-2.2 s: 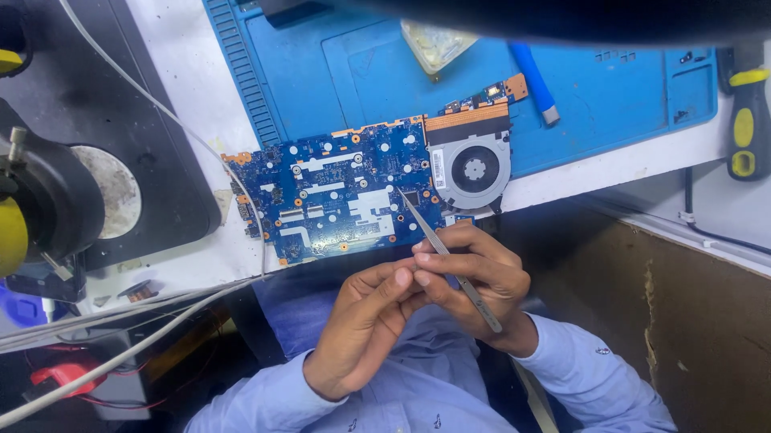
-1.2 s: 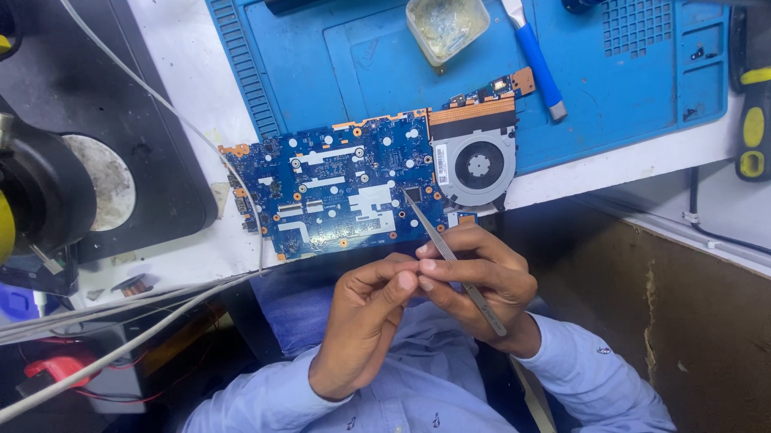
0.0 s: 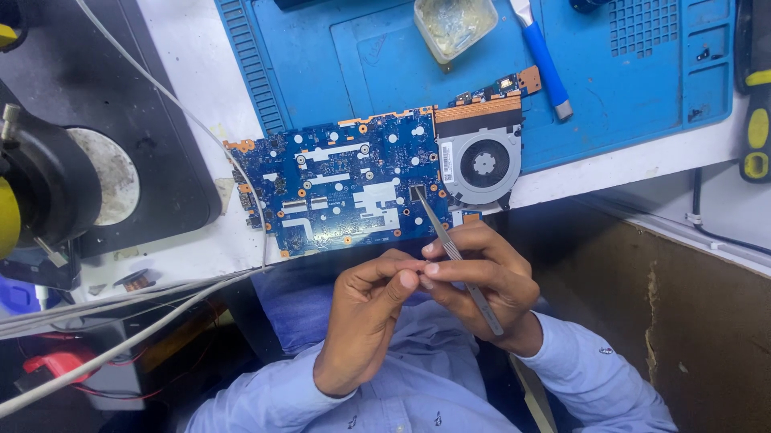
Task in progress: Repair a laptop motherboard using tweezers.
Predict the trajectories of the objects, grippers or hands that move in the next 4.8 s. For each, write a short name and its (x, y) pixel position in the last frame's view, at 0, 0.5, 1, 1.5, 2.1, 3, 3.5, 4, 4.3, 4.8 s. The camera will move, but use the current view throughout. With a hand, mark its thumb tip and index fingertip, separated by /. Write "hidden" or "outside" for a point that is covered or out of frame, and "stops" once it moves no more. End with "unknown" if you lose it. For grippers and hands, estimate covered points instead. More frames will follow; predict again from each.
metal tweezers: (459, 262) (455, 266) (454, 256) (452, 250) (452, 249) (451, 245) (444, 249) (470, 268) (473, 304) (543, 254)
blue laptop motherboard with cooling fan: (372, 178) (372, 178) (372, 178) (372, 178) (372, 178) (372, 178) (372, 178) (372, 178) (368, 205) (375, 218)
left hand: (411, 276)/(425, 271) (410, 276)/(425, 270) (395, 270)/(424, 259) (381, 262)/(422, 258) (401, 270)/(423, 254) (398, 267)/(421, 249) (396, 270)/(419, 251) (356, 296)/(308, 247) (329, 279)/(254, 240) (323, 290)/(224, 233)
right hand: (423, 287)/(432, 266) (421, 289)/(425, 270) (421, 278)/(424, 255) (421, 273)/(424, 250) (417, 274)/(425, 250) (417, 270)/(424, 246) (415, 272)/(415, 253) (431, 284)/(435, 271) (436, 305)/(438, 299) (500, 249)/(511, 241)

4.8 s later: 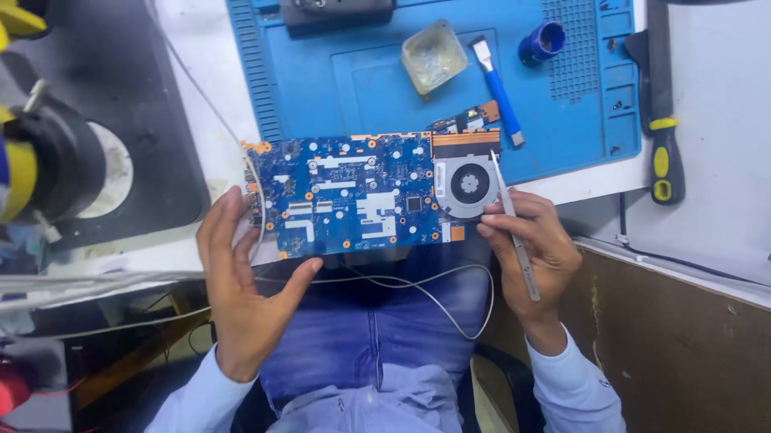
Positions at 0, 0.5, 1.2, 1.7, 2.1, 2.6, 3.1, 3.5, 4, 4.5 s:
metal tweezers: (514, 226) (557, 221) (554, 209) (402, 184) (366, 160) (371, 162) (399, 166) (414, 193) (407, 197) (404, 196)
blue laptop motherboard with cooling fan: (375, 194) (424, 197) (454, 193) (436, 181) (437, 182) (446, 182) stops
left hand: (321, 262)/(240, 193) (333, 245)/(271, 173) (340, 234)/(314, 185) (351, 237)/(331, 194) (348, 235)/(332, 193) (353, 236)/(333, 192) (350, 237)/(334, 195) (325, 205)/(313, 177) (350, 183)/(346, 166) (350, 187)/(348, 175)
right hand: (478, 227)/(489, 216) (523, 217)/(531, 214) (529, 220)/(537, 225) (388, 206)/(379, 187) (355, 175)/(342, 160) (366, 171)/(344, 156) (381, 192)/(371, 161) (413, 213)/(406, 183) (410, 215)/(399, 186) (406, 210)/(395, 184)

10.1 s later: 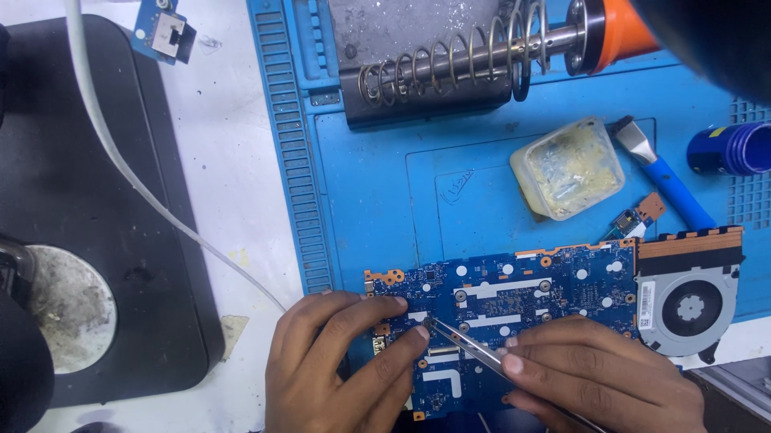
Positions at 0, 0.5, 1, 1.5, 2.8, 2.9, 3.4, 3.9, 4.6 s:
left hand: (411, 365)/(417, 343) (399, 353)/(406, 341) (401, 352)/(405, 341) (402, 352)/(408, 342) (406, 362)/(415, 342) stops

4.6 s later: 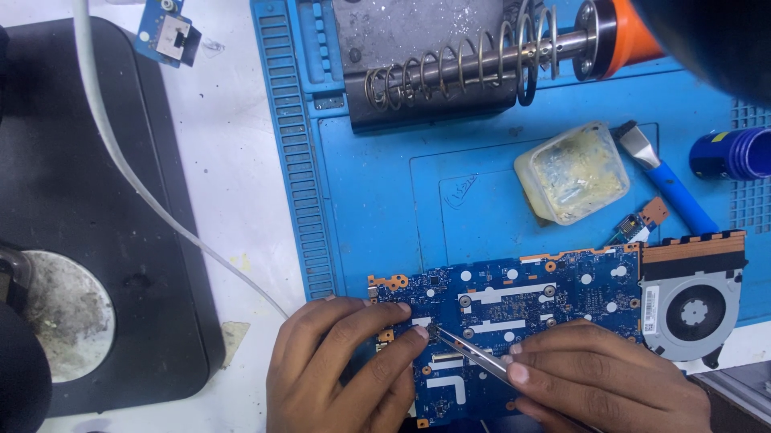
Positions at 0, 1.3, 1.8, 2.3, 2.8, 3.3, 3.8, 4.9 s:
metal tweezers: (516, 378) (614, 377) (608, 363) (605, 365) stops
left hand: (407, 364)/(413, 342) (405, 361)/(412, 343) (411, 363)/(417, 344) (413, 364)/(419, 345) (414, 374)/(430, 345) (422, 365)/(429, 345) (411, 370)/(424, 345) (407, 363)/(418, 344)
right hand: (519, 402)/(510, 364) (572, 386)/(554, 350) (533, 373)/(521, 338) stops

